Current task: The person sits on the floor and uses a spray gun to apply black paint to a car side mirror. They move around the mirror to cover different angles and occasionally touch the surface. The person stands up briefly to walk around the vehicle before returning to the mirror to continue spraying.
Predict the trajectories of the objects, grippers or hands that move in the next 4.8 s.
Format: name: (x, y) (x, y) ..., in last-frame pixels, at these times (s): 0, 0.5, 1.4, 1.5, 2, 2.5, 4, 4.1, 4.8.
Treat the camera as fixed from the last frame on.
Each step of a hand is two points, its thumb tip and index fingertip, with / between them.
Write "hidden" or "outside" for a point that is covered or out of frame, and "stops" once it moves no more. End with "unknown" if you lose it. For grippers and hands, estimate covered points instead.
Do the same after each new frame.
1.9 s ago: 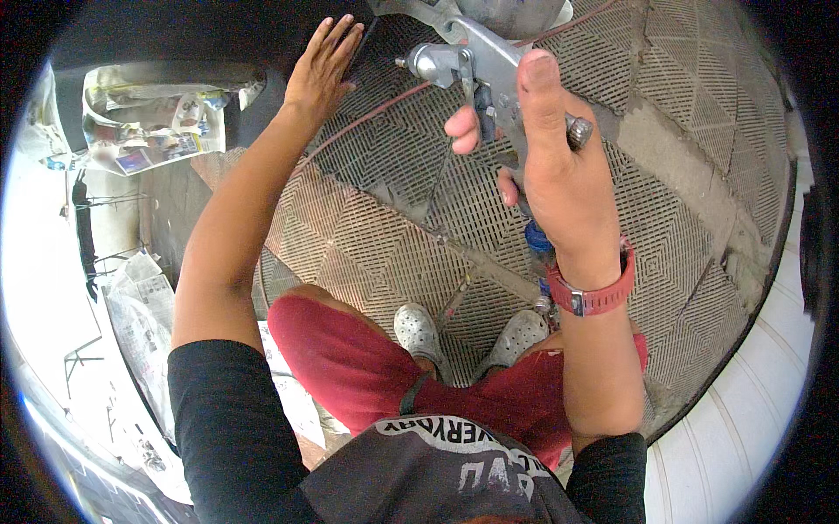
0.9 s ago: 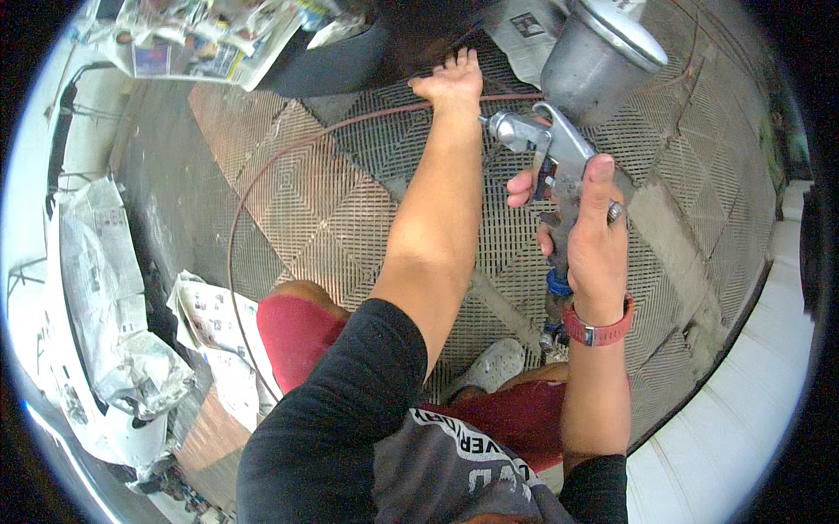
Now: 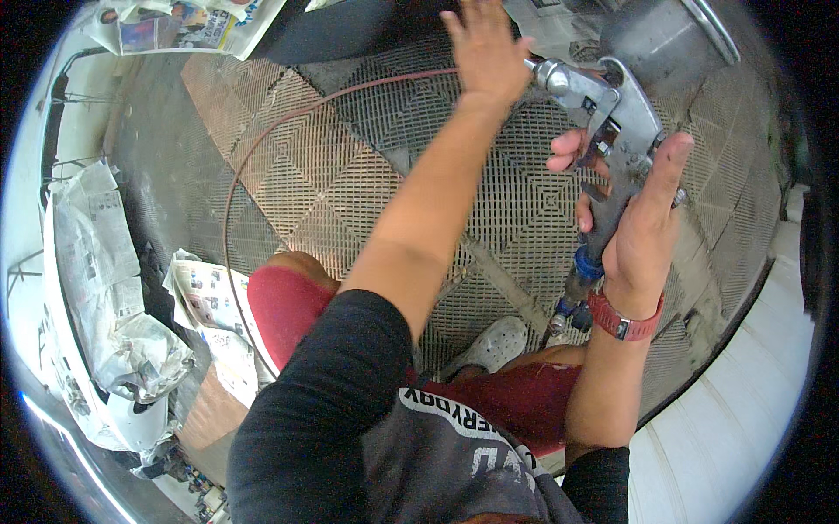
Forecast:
silver spray gun with paint cup: (629, 118) (636, 127) (631, 131) (628, 129) (573, 122) (496, 112) (521, 121) (525, 117) (582, 109)
left hand: (527, 39)/outside (378, 34)/(365, 51) (421, 35)/(465, 11) (395, 41)/(422, 3) (271, 48)/(294, 25) (428, 24)/(368, 8) (288, 25)/(278, 38) (268, 30)/(270, 44) (329, 23)/(295, 40)
right hand: (683, 125)/(586, 107) (691, 126)/(588, 113) (690, 135)/(589, 126) (682, 135)/(585, 129) (631, 122)/(545, 125) (552, 113)/(469, 130) (586, 119)/(486, 120) (591, 119)/(489, 117) (643, 125)/(556, 89)

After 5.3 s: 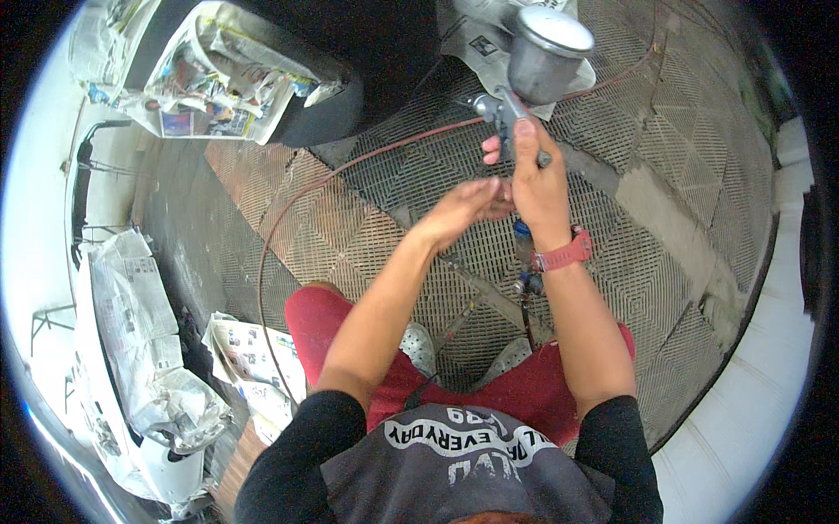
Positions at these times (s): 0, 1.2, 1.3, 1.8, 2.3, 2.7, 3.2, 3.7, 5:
silver spray gun with paint cup: (515, 111) (472, 135) (467, 143) (539, 67) (470, 109) (559, 34) (472, 41) (489, 20) outside
left hand: (497, 183)/(510, 185) (504, 224)/(519, 220) (501, 228)/(516, 224) (536, 167)/(552, 168) (391, 288)/(383, 254) (375, 296)/(355, 272) (387, 281)/(368, 263) (388, 279)/(368, 263) (386, 274)/(368, 260)
right hand: (515, 120)/(502, 101) (492, 133)/(461, 140) (485, 137)/(454, 144) (557, 59)/(523, 86) (498, 96)/(461, 115) (573, 23)/(537, 45) (505, 17)/(455, 53) (522, 5)/(471, 42) outside

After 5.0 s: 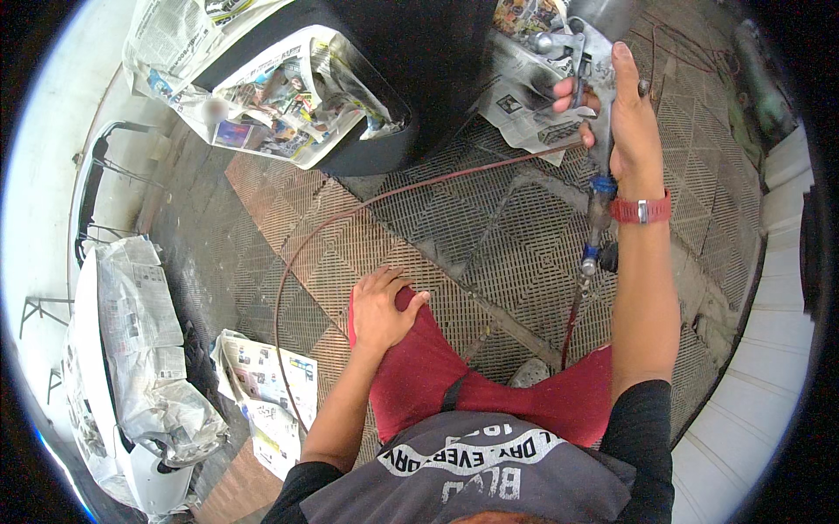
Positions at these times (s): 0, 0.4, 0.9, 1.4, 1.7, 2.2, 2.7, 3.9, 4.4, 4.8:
silver spray gun with paint cup: (594, 63) (602, 79) (483, 128) (444, 161) (442, 128) (447, 165) (441, 193) (434, 215) (402, 233) (469, 210)
left hand: (425, 294)/(408, 282) (423, 296)/(406, 284) (426, 295)/(408, 282) (430, 288)/(411, 276) (440, 281)/(422, 268) (449, 278)/(431, 263) (437, 284)/(420, 268) (396, 292)/(385, 280) (384, 295)/(375, 285) (382, 295)/(376, 286)
right hand: (617, 44)/(569, 58) (610, 64)/(581, 81) (500, 130)/(467, 137) (441, 192)/(447, 147) (433, 173)/(441, 124) (445, 181)/(449, 174) (440, 202)/(435, 208) (437, 227)/(431, 229) (395, 236)/(400, 216) (469, 218)/(460, 214)

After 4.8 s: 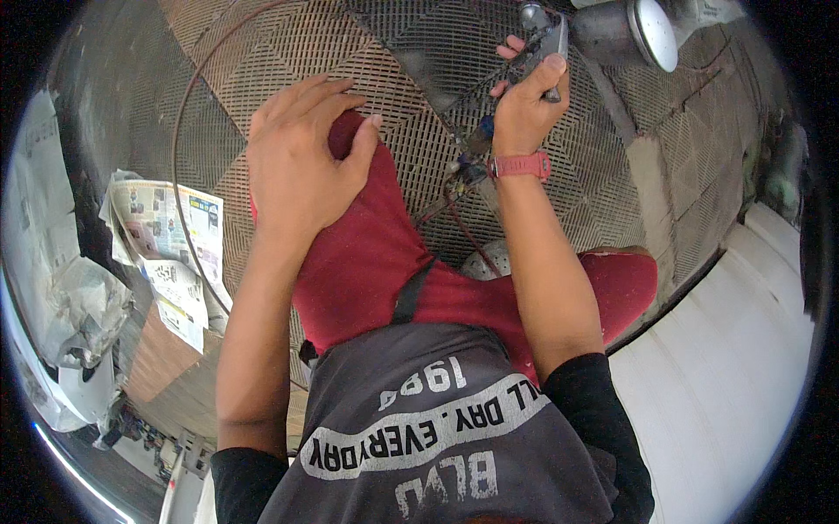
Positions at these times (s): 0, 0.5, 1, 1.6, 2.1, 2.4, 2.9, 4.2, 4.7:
silver spray gun with paint cup: (551, 42) (521, 25) (627, 30) outside outside (686, 42) (524, 16) outside (574, 15)
left hand: (366, 118)/(356, 100) (341, 140)/(337, 121) (390, 113)/(383, 95) (391, 107)/(382, 90) (399, 107)/(388, 88) (397, 107)/(385, 90) (389, 114)/(380, 97) (388, 115)/(380, 97) (396, 112)/(383, 94)
right hand: (556, 54)/(523, 38) (547, 27)/(498, 21) (657, 44)/(594, 20) (644, 1)/outside outside (717, 55)/(651, 19) (539, 27)/(497, 18) (667, 6)/outside (584, 31)/(533, 22)

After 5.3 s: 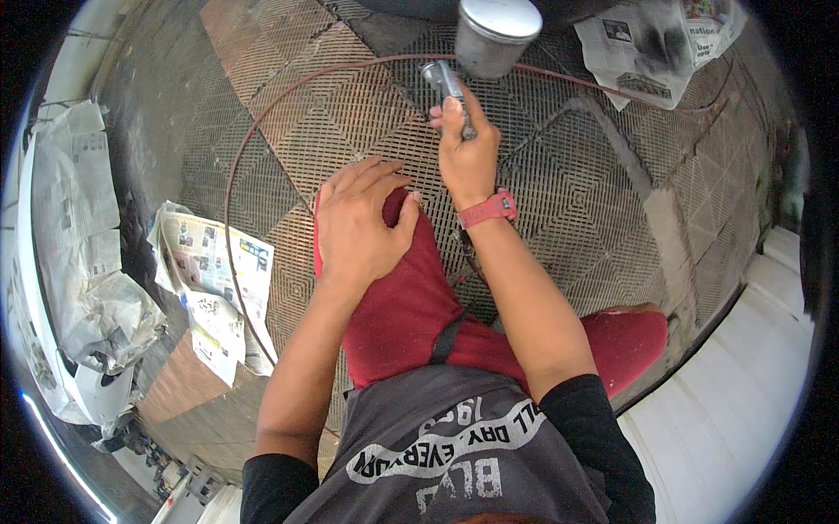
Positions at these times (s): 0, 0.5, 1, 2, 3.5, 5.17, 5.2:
silver spray gun with paint cup: (455, 89) (526, 110) (513, 108) (503, 96) (624, 105) (687, 137) (691, 137)
left hand: (411, 197)/(404, 182) (414, 195)/(410, 180) (389, 230)/(387, 212) (364, 247)/(351, 223) (363, 252)/(348, 227) (421, 250)/(418, 228) (429, 252)/(428, 229)
right hand: (448, 102)/(454, 82) (536, 120)/(505, 115) (532, 107)/(496, 104) (520, 99)/(481, 95) (644, 108)/(608, 95) (719, 114)/(681, 111) (726, 113)/(689, 112)

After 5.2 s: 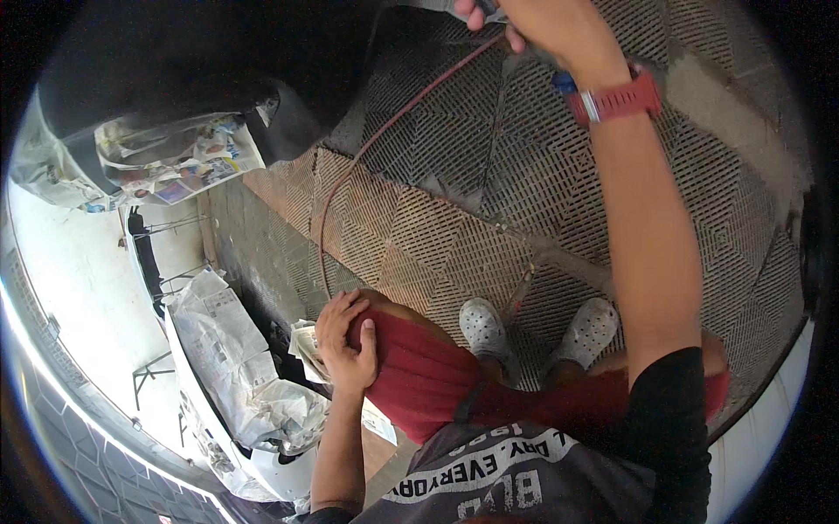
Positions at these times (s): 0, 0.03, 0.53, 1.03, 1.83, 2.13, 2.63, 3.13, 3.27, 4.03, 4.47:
silver spray gun with paint cup: (489, 8) outside outside outside outside outside outside outside outside outside outside
left hand: (369, 321)/(364, 305) (373, 321)/(367, 304) (409, 407)/(356, 346) (558, 350)/(557, 266) (555, 314)/(540, 255) (532, 321)/(516, 290) (530, 192)/(510, 151) (532, 163)/(510, 129) (537, 163)/(515, 128) (556, 187)/(537, 147) (565, 209)/(550, 161)

